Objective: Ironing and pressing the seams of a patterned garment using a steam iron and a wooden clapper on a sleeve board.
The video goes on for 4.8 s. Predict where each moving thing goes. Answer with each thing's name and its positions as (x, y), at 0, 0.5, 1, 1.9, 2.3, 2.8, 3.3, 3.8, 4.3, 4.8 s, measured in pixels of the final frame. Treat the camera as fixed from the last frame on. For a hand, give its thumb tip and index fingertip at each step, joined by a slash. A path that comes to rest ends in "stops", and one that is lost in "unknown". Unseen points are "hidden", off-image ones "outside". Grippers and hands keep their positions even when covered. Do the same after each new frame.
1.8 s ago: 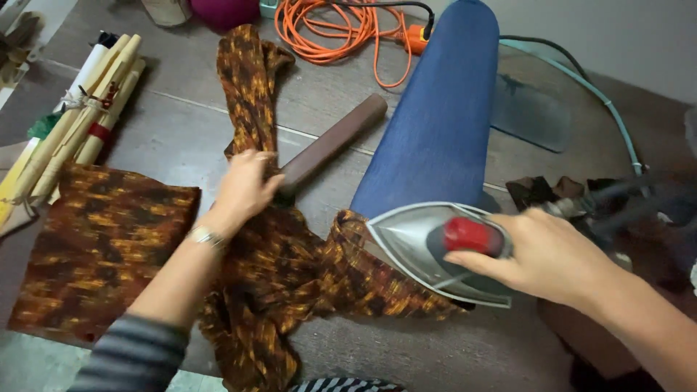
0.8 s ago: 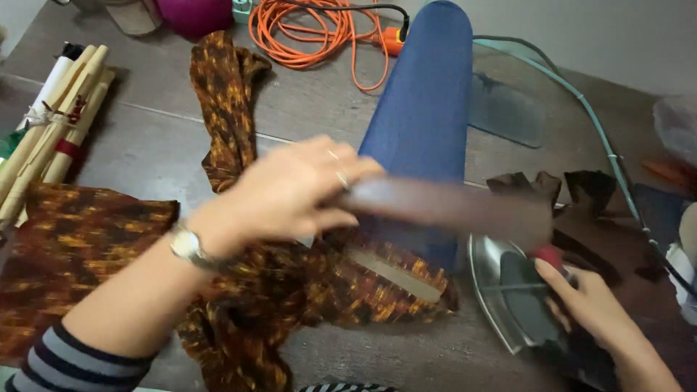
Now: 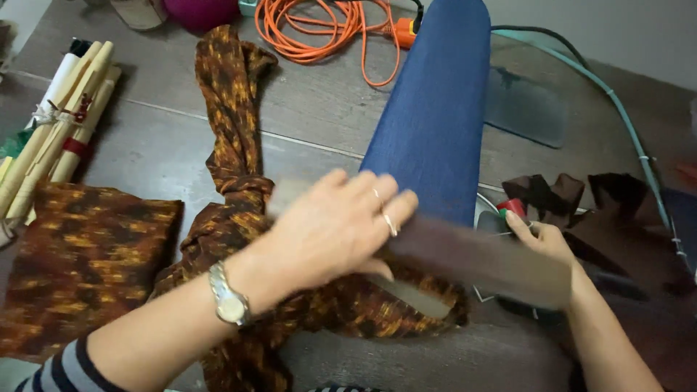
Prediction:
steam iron with red knob: (512, 234) (521, 253) stops
wooden clapper block: (425, 245) (316, 110) (343, 147) (342, 157) stops
brown and orange patterned garment: (234, 240) (234, 240) (234, 240) (233, 297) (231, 311) (238, 287) (264, 300) (267, 285) (266, 269) (261, 250)
left hand: (389, 277)/(407, 198) (325, 156)/(284, 142) (347, 170)/(324, 156) (378, 320)/(388, 301) (352, 384)/(355, 376) (288, 306)/(276, 272) (354, 237)/(337, 232) (340, 235)/(332, 233) (352, 217)/(347, 216) (344, 229)/(359, 229)
right hand: (508, 215)/(522, 249) (574, 226)/(564, 228) (431, 262)/(427, 261) (408, 269)/(415, 273) (424, 277)/(433, 279) (463, 303)/(460, 286) (491, 278)/(484, 274) (479, 295)/(477, 292) (484, 271)/(480, 269) (468, 286)/(466, 272)

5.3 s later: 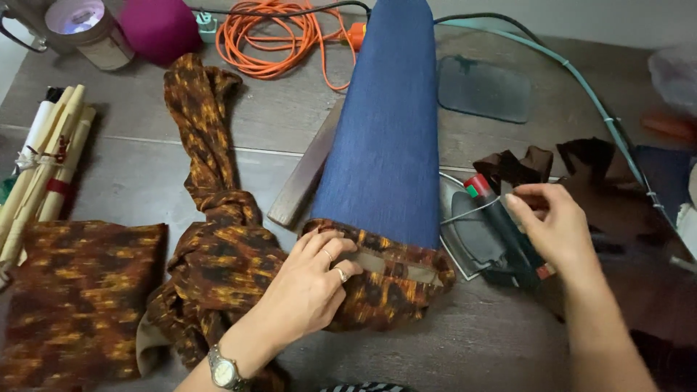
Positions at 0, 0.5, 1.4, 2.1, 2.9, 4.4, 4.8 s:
steam iron with red knob: (490, 231) (492, 231) (416, 243) (373, 231) (465, 265) (528, 264) (502, 239)
wooden clapper block: (307, 163) (307, 163) (307, 163) (307, 163) (307, 163) (310, 144) (357, 191)
brown and orange patterned garment: (234, 261) (227, 275) (219, 280) (201, 282) (204, 279) (250, 271) (250, 271)
left hand: (340, 281)/(355, 271) (335, 270)/(346, 266) (301, 244)/(305, 260) (255, 224)/(264, 227) (304, 223)/(298, 241) (311, 178)/(289, 164) (334, 223)/(341, 174)
right hand: (510, 199)/(517, 193) (476, 199)/(490, 219) (417, 251)/(457, 248) (365, 232)/(415, 228) (474, 272)/(498, 268) (534, 237)/(569, 282) (492, 203)/(491, 211)

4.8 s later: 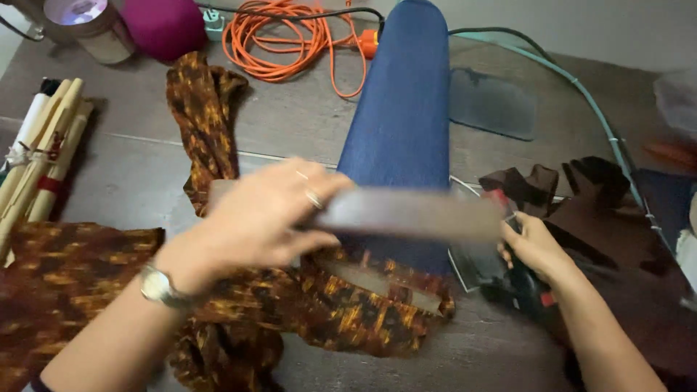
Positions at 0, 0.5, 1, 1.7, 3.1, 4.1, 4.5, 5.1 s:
steam iron with red knob: (503, 259) (491, 231) (493, 271) (484, 236) stops
wooden clapper block: (365, 210) (391, 252) (372, 214) (293, 149) (309, 177) stops
brown and orange patterned garment: (251, 299) (251, 299) (251, 299) (251, 299) (251, 299) (205, 309) (223, 318) (210, 326)
left hand: (338, 241)/(348, 191) (370, 275)/(387, 223) (350, 254)/(380, 185) (306, 162)/(277, 148) (178, 143)/(135, 113) (358, 319)/(371, 289) (393, 278)/(403, 252) (384, 275)/(406, 244)
right hand: (494, 221)/(492, 229) (482, 213)/(490, 230) (495, 243)/(493, 242) (498, 202)/(496, 230) (502, 199)/(500, 230) (456, 215)/(437, 222) (425, 262)/(426, 254) (423, 284)/(416, 237)

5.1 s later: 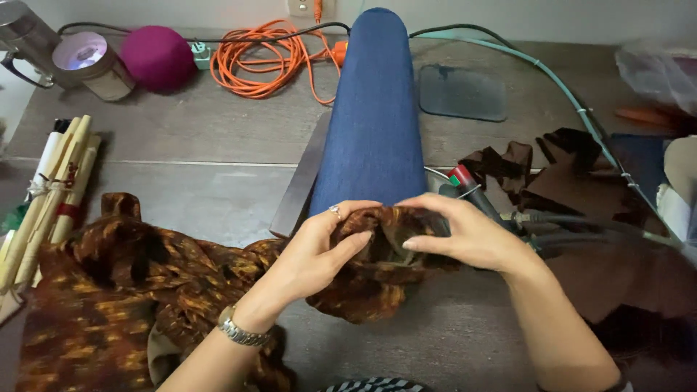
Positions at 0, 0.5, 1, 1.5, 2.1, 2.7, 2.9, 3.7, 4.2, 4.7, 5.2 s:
steam iron with red knob: (470, 205) (470, 205) (470, 205) (470, 205) (470, 205) (470, 205) (470, 205) (470, 205) (478, 221) (520, 207) (377, 207)
brown and orange patterned garment: (218, 278) (191, 286) (182, 288) (209, 300) (196, 284) (203, 282) (205, 282) (213, 279) (200, 289) stops
left hand: (367, 237)/(383, 209) (285, 245)/(300, 220) (296, 226)/(303, 228) unknown
right hand: (405, 245)/(396, 207) (443, 219)/(430, 204) (439, 219)/(431, 207) (499, 356)/(502, 342) (443, 247)/(440, 246) (440, 245)/(436, 233) (444, 244)/(442, 235) (472, 213)/(468, 207) (464, 181)/(470, 213) (532, 188)/(552, 212) (370, 220)/(400, 204)

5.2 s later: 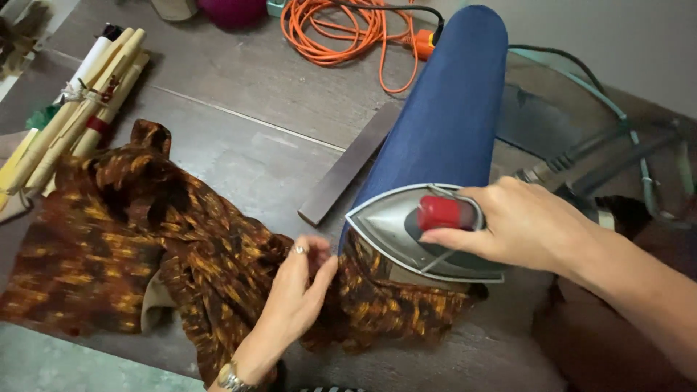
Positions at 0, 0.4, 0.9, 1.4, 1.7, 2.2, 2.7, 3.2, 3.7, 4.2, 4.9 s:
steam iron with red knob: (441, 231) (484, 253) (428, 227) (481, 254) (518, 281) (567, 312) (527, 264) (519, 261) (536, 266) stops
wooden clapper block: (348, 163) (348, 163) (348, 163) (348, 163) (349, 161) (416, 204) (431, 243) (430, 241) (280, 152) (297, 158) (297, 158)
brown and orange patterned garment: (223, 250) (222, 250) (254, 232) (254, 232) (254, 232) (254, 232) (254, 232) (254, 232) (254, 232) (246, 238) (226, 281)
left hand: (335, 258)/(332, 254) (339, 287)/(320, 301) (278, 208)/(280, 215) (357, 179)/(336, 153) (356, 174)/(336, 154) (402, 230)/(424, 184) (417, 267)/(434, 220) (427, 269)/(453, 217) (298, 169)/(289, 139) (386, 216)/(387, 220) (411, 340)/(421, 343)
right hand: (430, 242)/(463, 234) (483, 270)/(520, 262) (402, 246)/(451, 229) (470, 279)/(507, 272) (514, 288)/(539, 298) (566, 268)/(587, 318) (519, 252)/(525, 264) (519, 243)/(528, 256) (484, 248)/(480, 240) (427, 227)/(420, 230) (402, 256)/(418, 240)

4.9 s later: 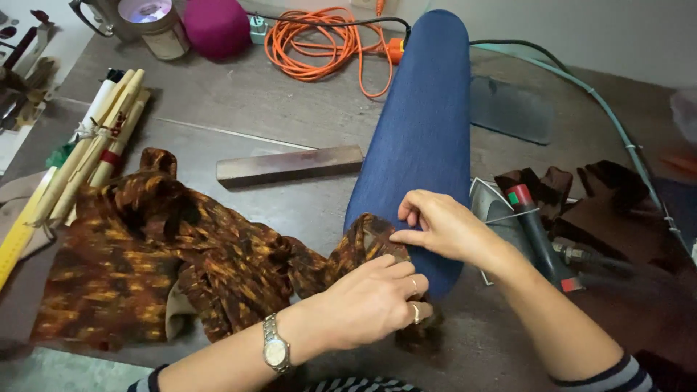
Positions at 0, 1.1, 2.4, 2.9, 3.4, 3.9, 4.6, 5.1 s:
steam iron with red knob: (521, 234) (521, 234) (521, 234) (523, 239) (525, 241) (519, 257) (399, 200) (441, 216)
brown and orange patterned garment: (234, 261) (258, 269) (256, 247) (252, 249) (237, 249) (229, 247) (240, 251) (240, 251)
left hand: (410, 312)/(420, 314) (343, 225)/(317, 226) (377, 237)/(373, 231) (460, 334)/(466, 313) (321, 196)/(322, 189) (337, 202)/(326, 215) (283, 151)/(280, 149) (294, 186)/(289, 157)
right hand: (394, 240)/(407, 223) (469, 255)/(468, 246) (496, 256)/(484, 253) (522, 206)/(533, 217) (526, 209)/(532, 240) (530, 255)/(553, 270) (372, 210)/(436, 209) (431, 225)/(486, 229)

